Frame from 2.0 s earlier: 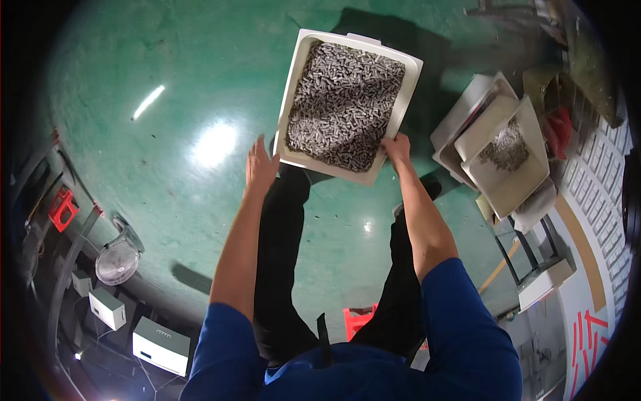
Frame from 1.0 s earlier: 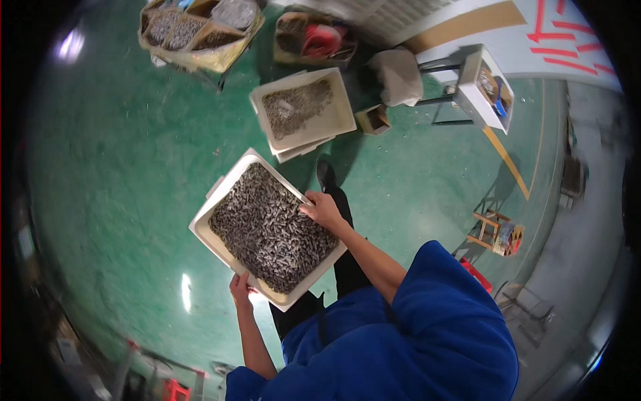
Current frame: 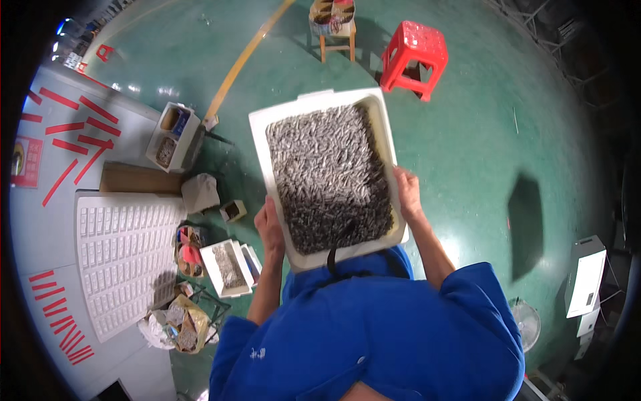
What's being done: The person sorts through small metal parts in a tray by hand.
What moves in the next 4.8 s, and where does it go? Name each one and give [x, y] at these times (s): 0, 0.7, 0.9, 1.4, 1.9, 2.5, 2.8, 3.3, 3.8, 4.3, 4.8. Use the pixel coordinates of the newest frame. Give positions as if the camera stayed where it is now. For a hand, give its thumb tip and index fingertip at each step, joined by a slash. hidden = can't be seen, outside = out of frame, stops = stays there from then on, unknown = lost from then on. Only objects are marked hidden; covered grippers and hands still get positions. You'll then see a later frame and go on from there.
white plastic tray of metal parts: [329, 178] [453, 35] [465, 21] [476, 25] [514, 64] [483, 70] [486, 73] [490, 81] [490, 83] [494, 88] [497, 89]
left hand: [267, 196]/[276, 212] [395, 3]/[388, 15] outside outside [485, 16]/[473, 22] [483, 43]/[484, 42] [488, 52]/[488, 50] [501, 71]/[502, 70] [500, 80]/[501, 79] [518, 83]/[517, 85] [511, 92]/[510, 92]
right hand: [395, 168]/[389, 168] [505, 77]/[497, 85] [507, 58]/[501, 63] [518, 70]/[509, 72] [542, 108]/[533, 110] [517, 93]/[510, 102] [520, 98]/[511, 108] [521, 106]/[512, 116] [521, 109]/[512, 119] [523, 115]/[514, 125] [526, 116]/[516, 126]

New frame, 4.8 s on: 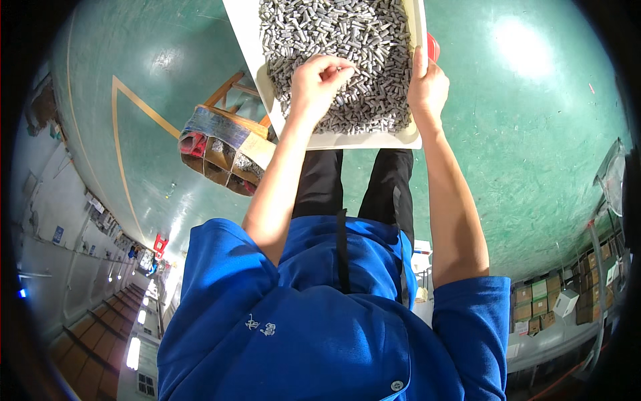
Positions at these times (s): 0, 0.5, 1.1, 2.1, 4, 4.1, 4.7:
white plastic tray of metal parts: [337, 58] [337, 50] [344, 48] [328, 59] [318, 62] stops
handful of small gray metal parts: [332, 70] hidden hidden hidden hidden hidden [276, 60]
left hand: [352, 73]/[354, 67] [395, 81]/[401, 70] [330, 6]/outside [270, 38]/[255, 32] [299, 50]/[296, 48] [299, 51]/[297, 49] [291, 62]/[295, 53]
right hand: [419, 49]/[415, 65] [422, 44]/[419, 60] [425, 43]/[420, 60] [411, 48]/[407, 66] [390, 47]/[391, 65] stops

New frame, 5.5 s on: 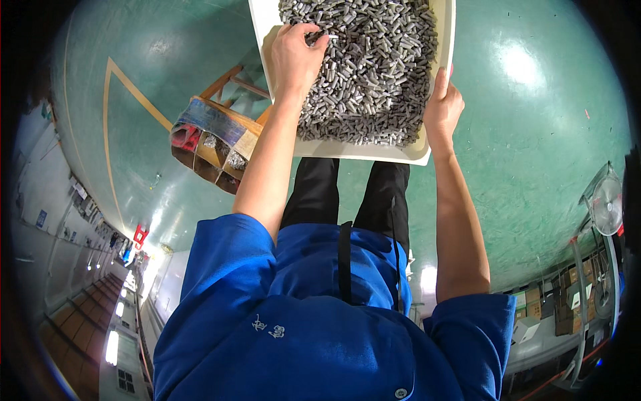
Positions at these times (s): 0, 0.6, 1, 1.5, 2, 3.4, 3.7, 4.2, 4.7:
white plastic tray of metal parts: [360, 70] [360, 67] [362, 67] [367, 64] [368, 60] [379, 57] [381, 54] [379, 53] [374, 57]
handful of small gray metal parts: [314, 38] [319, 54] [332, 60] [350, 70] hidden [388, 75] [395, 50] [319, 25] hidden
left hand: [325, 39]/[316, 31] [315, 51]/[326, 45] [349, 78]/[350, 70] [362, 76]/[365, 70] [381, 84]/[381, 77] [405, 77]/[400, 75] [403, 58]/[411, 52] [339, 19]/[339, 17] [356, 26]/[349, 21]

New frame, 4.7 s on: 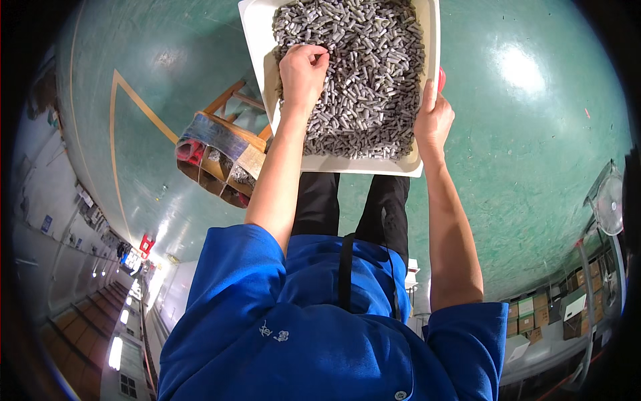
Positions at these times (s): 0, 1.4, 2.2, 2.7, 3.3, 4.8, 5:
white plastic tray of metal parts: [350, 80] [339, 84] [335, 83] [342, 81] [246, 141] [234, 192] [231, 203]
handful of small gray metal parts: hidden [310, 65] [302, 69] [296, 72] [141, 216] hidden hidden
left hand: [330, 53]/[324, 48] [327, 69]/[325, 63] [317, 68]/[319, 56] [315, 71]/[317, 65] [135, 213]/[133, 209] [207, 258]/[207, 256] [204, 262]/[205, 259]
right hand: [430, 81]/[424, 97] [415, 84]/[410, 96] [409, 83]/[406, 96] [417, 81]/[413, 97] [279, 168]/[304, 173] [224, 230]/[263, 232] [230, 237]/[256, 240]

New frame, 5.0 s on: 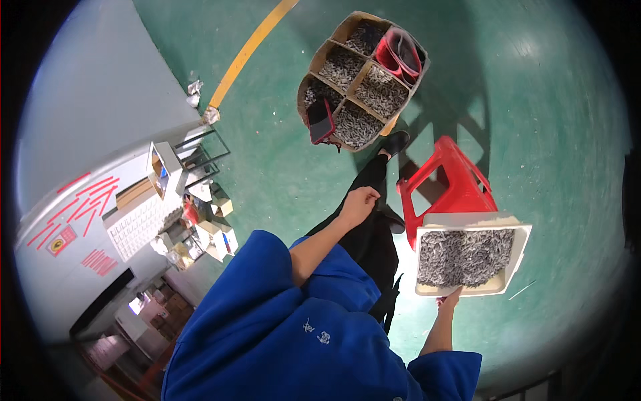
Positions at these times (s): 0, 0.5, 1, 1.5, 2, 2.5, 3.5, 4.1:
white plastic tray of metal parts: [468, 256] [473, 228] [481, 230] [477, 242] stops
left hand: [373, 198]/[376, 196] outside outside [456, 192]/[465, 178] [451, 228]/[451, 223] [444, 226]/[445, 222] stops
right hand: [466, 286]/[450, 289] [471, 230]/[467, 236] [482, 227]/[479, 232] [493, 261]/[497, 265] [528, 261]/[531, 259] [523, 263]/[525, 262] [511, 244]/[510, 246] [503, 246]/[505, 245]

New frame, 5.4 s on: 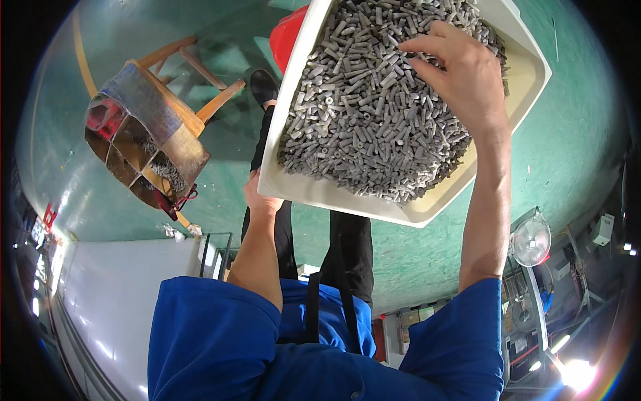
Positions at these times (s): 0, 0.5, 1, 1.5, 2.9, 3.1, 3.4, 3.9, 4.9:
right hand: [419, 57]/[412, 43] [409, 58]/[405, 43] [427, 61]/[437, 57] [407, 76]/[409, 63] [408, 63]/[409, 56] [469, 49]/[458, 61] [354, 41]/[365, 39] [410, 100]/[393, 85] [298, 129]/[299, 115]

